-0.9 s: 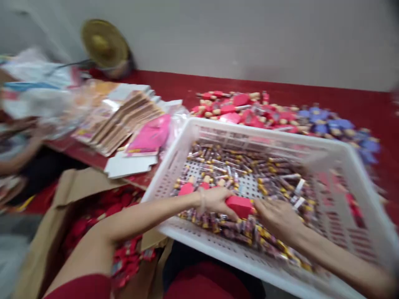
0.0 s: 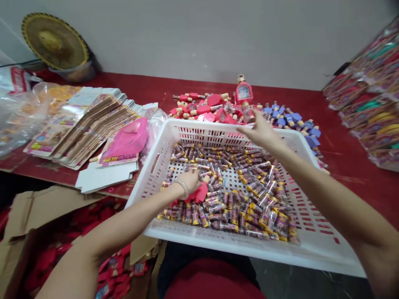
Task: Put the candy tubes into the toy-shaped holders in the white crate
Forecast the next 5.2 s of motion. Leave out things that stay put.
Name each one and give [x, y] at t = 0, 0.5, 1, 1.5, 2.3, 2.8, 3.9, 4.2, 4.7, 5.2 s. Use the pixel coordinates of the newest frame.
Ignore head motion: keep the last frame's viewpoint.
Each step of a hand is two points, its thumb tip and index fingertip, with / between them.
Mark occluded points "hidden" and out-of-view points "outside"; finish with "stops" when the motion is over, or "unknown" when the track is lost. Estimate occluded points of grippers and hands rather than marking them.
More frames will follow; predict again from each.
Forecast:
red toy-shaped holder: [192, 191] [206, 172] [215, 175] [223, 190] [226, 204] [219, 194] [219, 196] [222, 177] hidden hidden
red toy-shaped holder: [201, 193] [201, 193] [201, 193] [201, 193] [201, 193] [201, 193] [201, 193] [201, 193] [206, 190] [219, 187]
candy tube with yellow cap: hidden [222, 178] [242, 175] [240, 195] [243, 205] [236, 193] [236, 200] [239, 188] hidden hidden
candy tube with yellow cap: hidden hidden hidden hidden hidden hidden hidden hidden [219, 175] [235, 188]
left hand: [203, 182]/[199, 174] [204, 159]/[198, 167] [211, 182]/[216, 170] [228, 191]/[225, 184] [225, 210]/[228, 197] [223, 203]/[220, 198] [222, 206]/[218, 205] [210, 177]/[219, 159] [200, 198]/[205, 180] [228, 193]/[223, 189]
right hand: [238, 130]/[241, 124] [226, 188]/[225, 187] [243, 181]/[242, 173] [244, 199]/[244, 198] [241, 214]/[239, 209] [235, 198]/[234, 197] [235, 201]/[232, 198] [236, 178]/[237, 192] [219, 176]/[223, 178] [236, 194]/[232, 188]

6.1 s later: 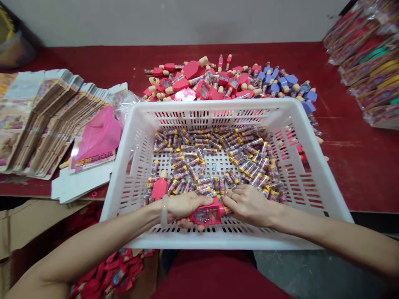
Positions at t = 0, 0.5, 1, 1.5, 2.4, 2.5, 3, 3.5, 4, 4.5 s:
red toy-shaped holder: [207, 214] [209, 213] [208, 202] [209, 183] hidden hidden hidden hidden hidden hidden
red toy-shaped holder: [160, 189] [160, 189] [160, 189] [160, 189] [161, 192] [176, 174] [208, 176] [202, 181] [208, 196] [210, 218]
candy tube with yellow cap: [226, 210] [227, 210] [223, 196] [223, 182] hidden hidden hidden hidden hidden hidden
candy tube with yellow cap: hidden hidden hidden hidden [198, 158] [205, 162] [231, 170] [228, 183] [226, 193] hidden
left hand: [215, 197]/[208, 221] [216, 202]/[210, 225] [213, 206]/[213, 208] [202, 188]/[213, 169] [159, 190]/[166, 181] [176, 183]/[172, 173] [211, 184]/[202, 175] [208, 192]/[206, 178] [216, 202]/[213, 196] [221, 216]/[219, 223]
right hand: [225, 203]/[229, 206] [227, 207]/[228, 208] [228, 189]/[225, 192] [220, 192]/[224, 188] [203, 170]/[200, 172] [211, 172]/[208, 169] [234, 164]/[236, 161] [221, 194]/[219, 187] [227, 194]/[224, 191] [226, 204]/[229, 208]

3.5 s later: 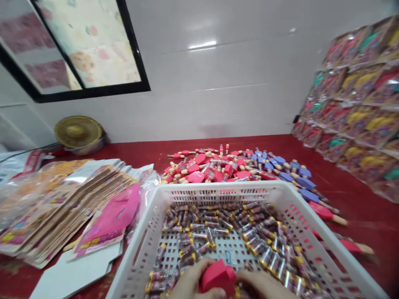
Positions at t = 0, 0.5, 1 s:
red toy-shaped holder: [218, 278] outside outside
candy tube with yellow cap: [250, 285] outside hidden
left hand: [226, 298]/[222, 274] outside outside
right hand: outside/[240, 291] outside outside

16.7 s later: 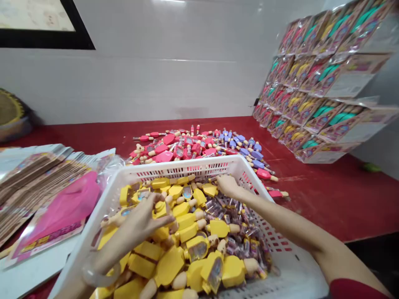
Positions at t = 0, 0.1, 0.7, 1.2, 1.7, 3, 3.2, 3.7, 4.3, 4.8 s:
yellow toy-shaped holder: [162, 212] [177, 211] [172, 230] [194, 247] [179, 241] hidden hidden hidden hidden hidden
yellow toy-shaped holder: hidden hidden hidden hidden hidden [172, 221] [174, 215] [179, 221] [182, 236] [184, 248]
candy tube with yellow cap: hidden hidden hidden hidden hidden hidden [217, 194] [201, 211] [201, 228] [201, 240]
left hand: [171, 218]/[165, 206] [174, 210]/[169, 196] [179, 235]/[178, 222] unknown
right hand: [214, 185]/[214, 183] [216, 184]/[217, 182] [203, 217]/[194, 207] [203, 248]/[206, 249] [201, 246]/[197, 232] [225, 193]/[222, 193] [217, 197]/[219, 196] [206, 216]/[197, 210] [198, 239]/[194, 225] [201, 249]/[197, 236]

